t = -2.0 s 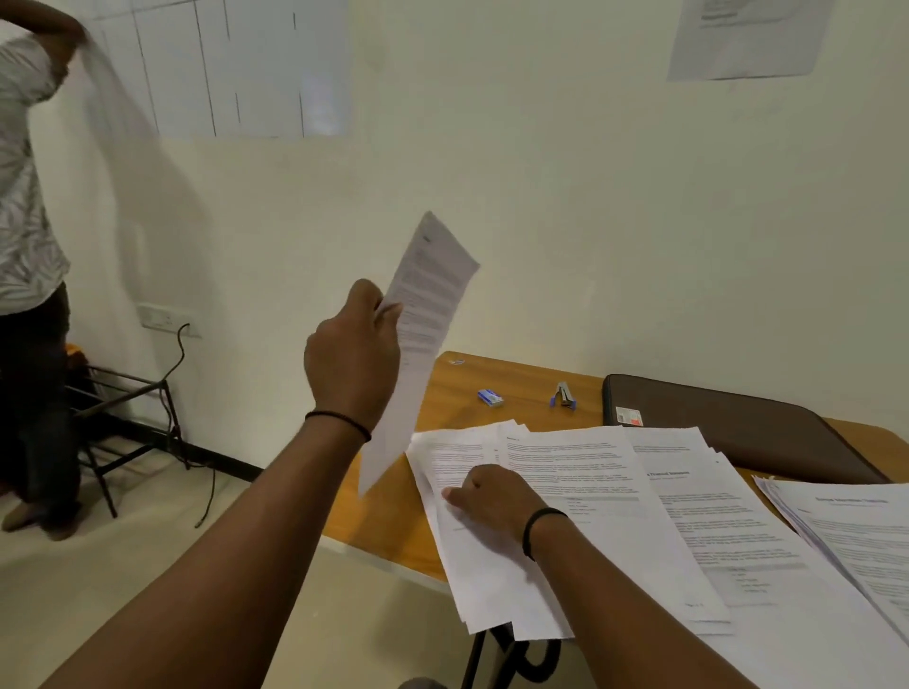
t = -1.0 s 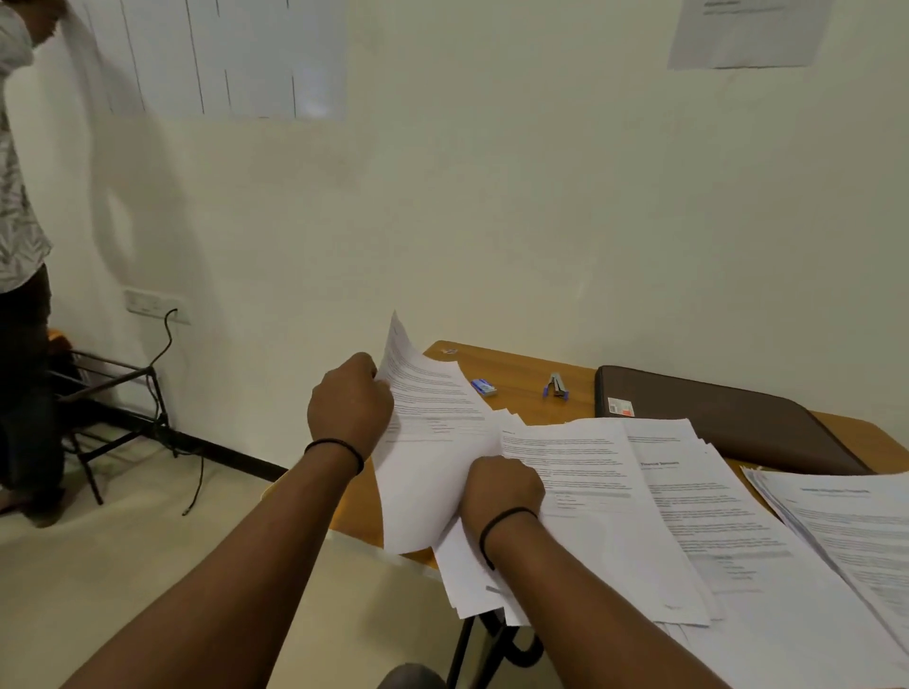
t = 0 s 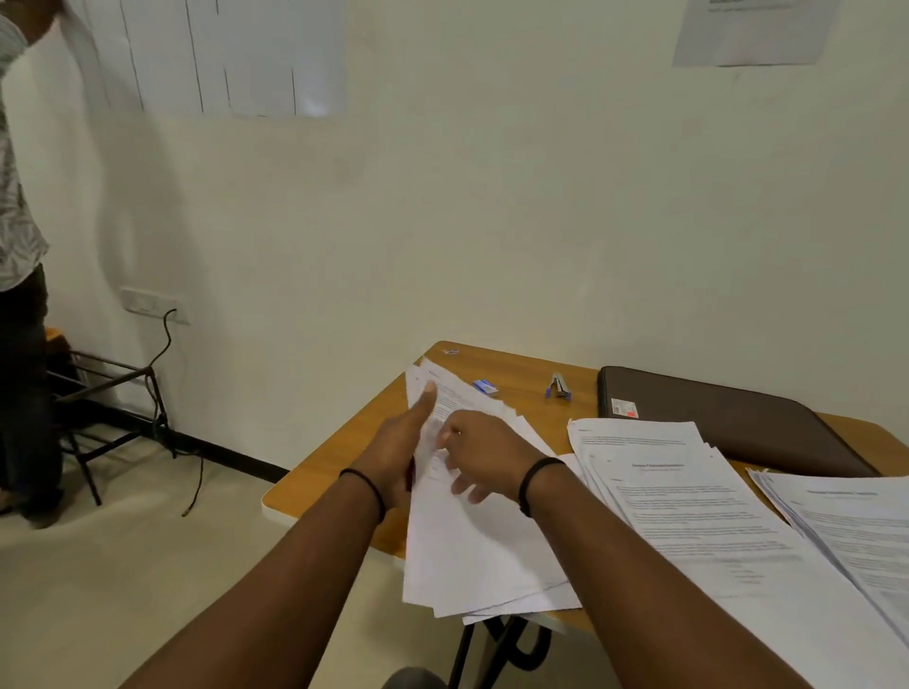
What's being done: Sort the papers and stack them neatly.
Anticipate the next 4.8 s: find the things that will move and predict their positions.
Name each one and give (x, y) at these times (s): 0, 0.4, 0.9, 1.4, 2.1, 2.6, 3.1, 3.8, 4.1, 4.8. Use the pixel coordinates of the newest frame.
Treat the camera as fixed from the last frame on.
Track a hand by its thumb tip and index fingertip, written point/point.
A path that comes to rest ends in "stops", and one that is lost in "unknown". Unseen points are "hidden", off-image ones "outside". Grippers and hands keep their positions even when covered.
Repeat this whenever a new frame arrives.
stack of printed papers: (483, 523) (521, 477) (511, 503) (503, 455) (568, 368) (528, 401) (536, 506) (629, 504) stops
stack of financial statement papers: (703, 540) (703, 540) (703, 540) (703, 540) (703, 540) (703, 540) (703, 540) (701, 529) (692, 481) (724, 398)
left hand: (437, 392)/(454, 412) (467, 424)/(473, 414) (418, 443)/(413, 454) (441, 419)/(444, 398) (463, 336)/(455, 321) (434, 377)/(432, 368) (483, 442)/(465, 442) (623, 475)/(614, 455) (610, 418)/(611, 400) (652, 387)/(646, 364)
right hand: (456, 443)/(437, 448) (517, 415)/(555, 404) (542, 478)/(553, 455) (529, 437)/(545, 431) (543, 361)/(565, 335) (549, 374)/(542, 387) (616, 441)/(607, 443) (771, 492)/(754, 496) (724, 431)/(721, 426) (747, 394)/(750, 385)

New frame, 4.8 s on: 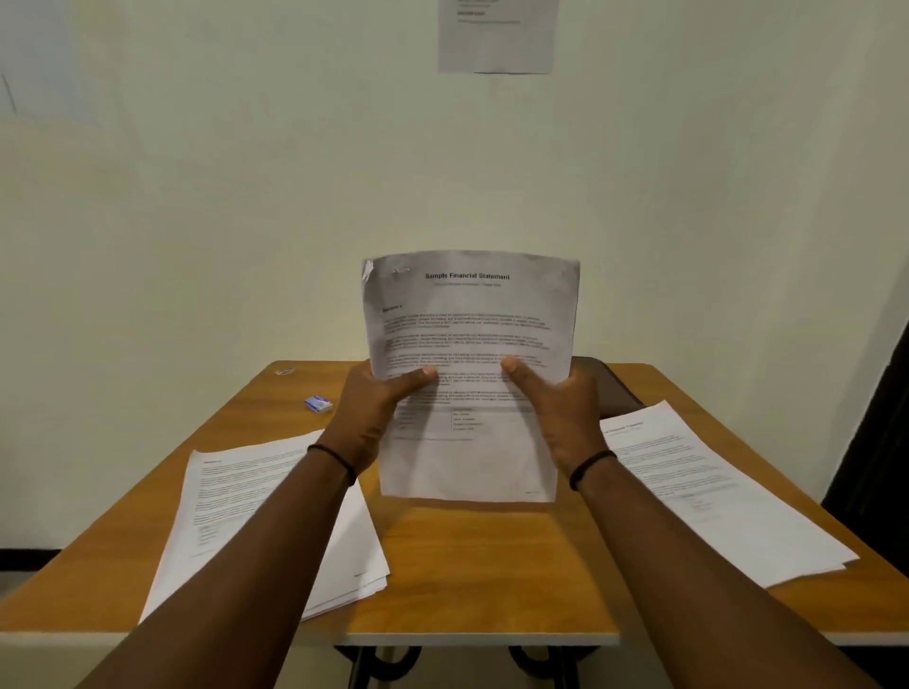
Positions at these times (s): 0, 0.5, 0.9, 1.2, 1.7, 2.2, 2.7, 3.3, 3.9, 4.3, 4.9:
stack of financial statement papers: (469, 376) (424, 378) (279, 526) (280, 527) (355, 381) (423, 404) (415, 403) (406, 405) (413, 400) (413, 398) (445, 467)
left hand: (432, 374)/(429, 353) (383, 369)/(384, 368) (211, 487)/(191, 504) (239, 498)/(235, 494) (313, 369)/(323, 350) (368, 339)/(376, 334) (354, 285)/(364, 292) (310, 271)/(340, 298) (366, 398)/(377, 384) (374, 417)/(377, 403) (331, 397)/(346, 397)
right hand: (507, 365)/(512, 356) (467, 370)/(481, 357) (348, 479)/(373, 472) (342, 483)/(370, 474) (394, 363)/(398, 347) (481, 348)/(481, 344) (476, 297)/(476, 296) (470, 318)/(471, 323) (454, 400)/(458, 388) (447, 415)/(452, 402) (471, 442)/(465, 435)

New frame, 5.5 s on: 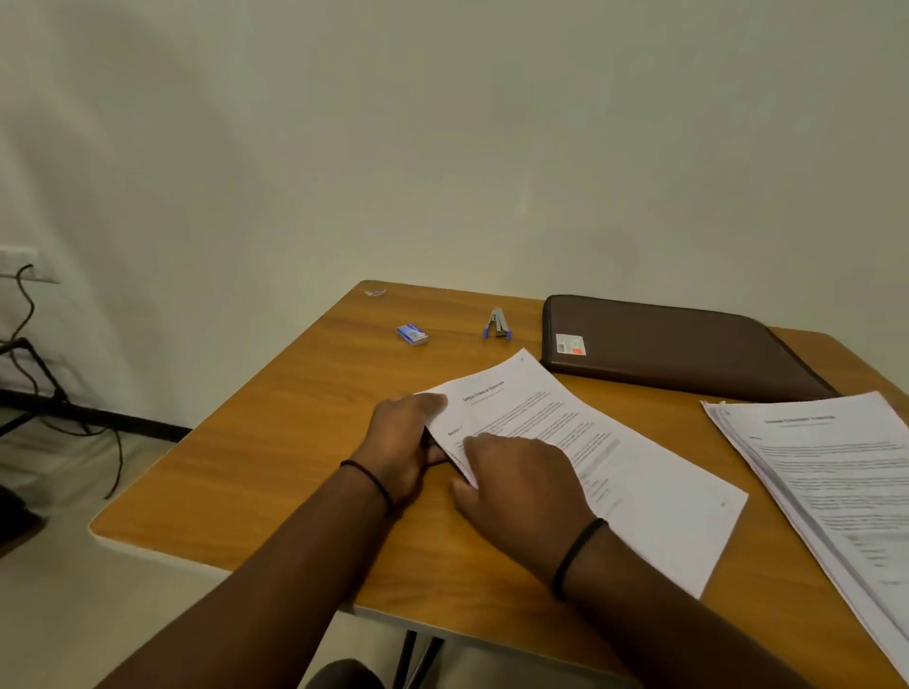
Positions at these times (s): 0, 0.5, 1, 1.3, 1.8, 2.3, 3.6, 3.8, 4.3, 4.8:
stack of financial statement papers: (589, 476) (591, 477) (560, 440) (555, 436) (547, 447) (563, 448) (579, 450) (578, 451) (570, 456) (582, 451)
left hand: (444, 409)/(457, 404) (463, 407)/(467, 414) (439, 391)/(454, 391) (429, 359)/(444, 384) (431, 392)/(450, 391) (429, 389)/(446, 386) (426, 400)/(433, 412) (420, 402)/(435, 408) stops
right hand: (441, 462)/(459, 449) (462, 475)/(486, 490) (448, 460)/(468, 474) (435, 443)/(450, 455) (522, 385)/(517, 367) (440, 439)/(444, 431) (446, 435)/(451, 439) (444, 439)/(455, 440) (544, 390)/(524, 379) (454, 451)/(463, 455)

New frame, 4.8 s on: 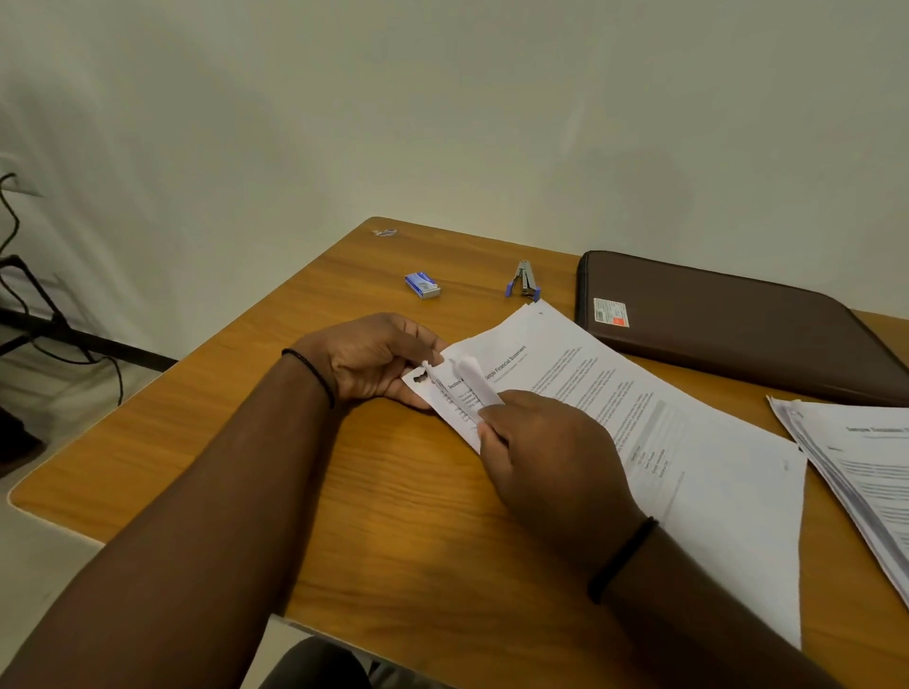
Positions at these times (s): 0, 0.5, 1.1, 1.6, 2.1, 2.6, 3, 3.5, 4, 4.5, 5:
stack of financial statement papers: (632, 448) (637, 450) (642, 451) (642, 451) (640, 451) (648, 453) (642, 456) (651, 455) (658, 459) (643, 454) (651, 451)
right hand: (471, 432)/(480, 434) (529, 382)/(537, 338) (466, 434)/(481, 387) (481, 416)/(496, 418) (550, 385)/(538, 370) (485, 410)/(491, 416) (557, 372)/(569, 316) (495, 403)/(502, 382) (478, 411)/(490, 412) (606, 348)/(593, 325) (472, 436)/(492, 395)

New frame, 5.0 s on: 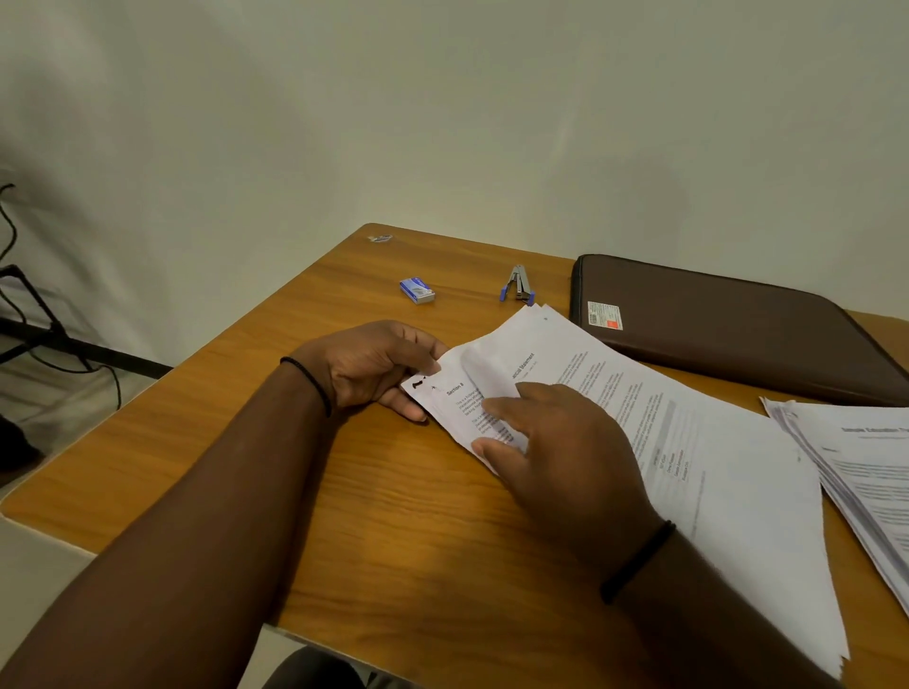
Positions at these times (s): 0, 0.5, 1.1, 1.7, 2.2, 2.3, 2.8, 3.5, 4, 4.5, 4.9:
stack of financial statement papers: (646, 455) (651, 460) (665, 466) (644, 463) (659, 463) (659, 464) (661, 464) (664, 464) (666, 465) (647, 461) (624, 452)
left hand: (438, 371)/(459, 376) (435, 372)/(457, 377) (442, 371)/(464, 375) (442, 381)/(463, 375) (440, 373)/(460, 378) (440, 372)/(460, 378) (446, 381)/(467, 372) (445, 369)/(467, 372) (450, 382)/(467, 374) (451, 330)/(466, 372) (460, 378)/(473, 375)
right hand: (467, 442)/(487, 400) (457, 456)/(487, 444) (466, 418)/(494, 430) (576, 379)/(579, 354) (469, 428)/(482, 394) (464, 431)/(484, 392) (455, 428)/(484, 390) (464, 429)/(489, 384) (500, 403)/(507, 397) (585, 362)/(641, 295) (476, 403)/(471, 366)

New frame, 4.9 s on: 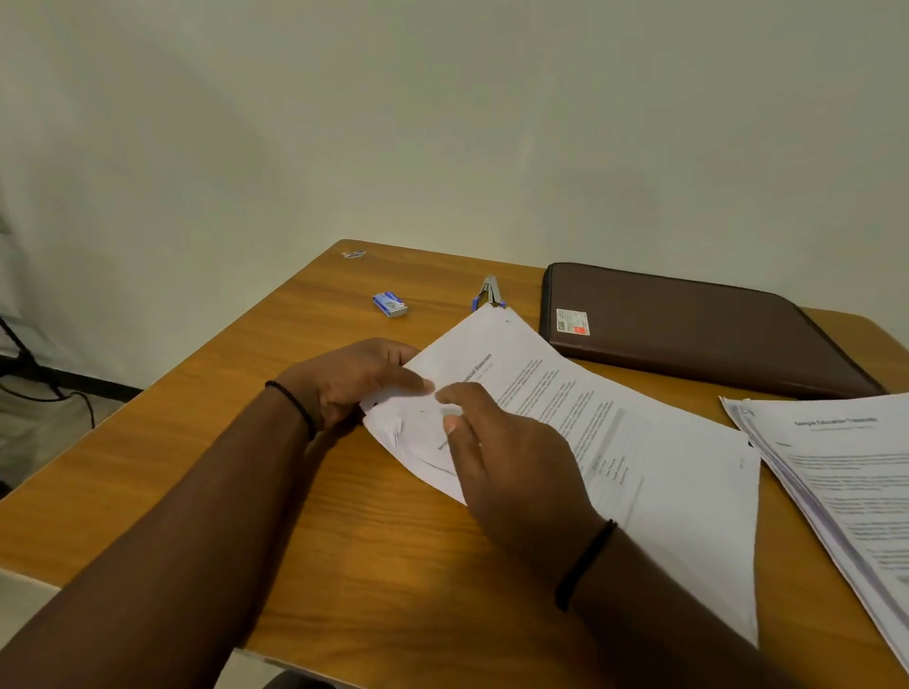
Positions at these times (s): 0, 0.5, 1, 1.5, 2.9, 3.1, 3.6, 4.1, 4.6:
stack of financial statement papers: (589, 455) (548, 463) (525, 366) (579, 368) (616, 328) (565, 383) (567, 402) (554, 386) (521, 461)
left hand: (431, 389)/(444, 385) (416, 379)/(444, 363) (421, 312)/(440, 281) (500, 258)/(498, 231) (368, 281)/(382, 255) (399, 280)/(418, 273) (439, 396)/(443, 363) (429, 386)/(441, 362) (430, 441)/(441, 434)
right hand: (441, 413)/(437, 377) (534, 355)/(607, 280) (625, 281)/(629, 271) (676, 323)/(680, 299) (780, 402)/(786, 344) (752, 401)/(783, 343) (682, 455)/(716, 426) (660, 448)/(697, 423) (576, 468)/(598, 427)

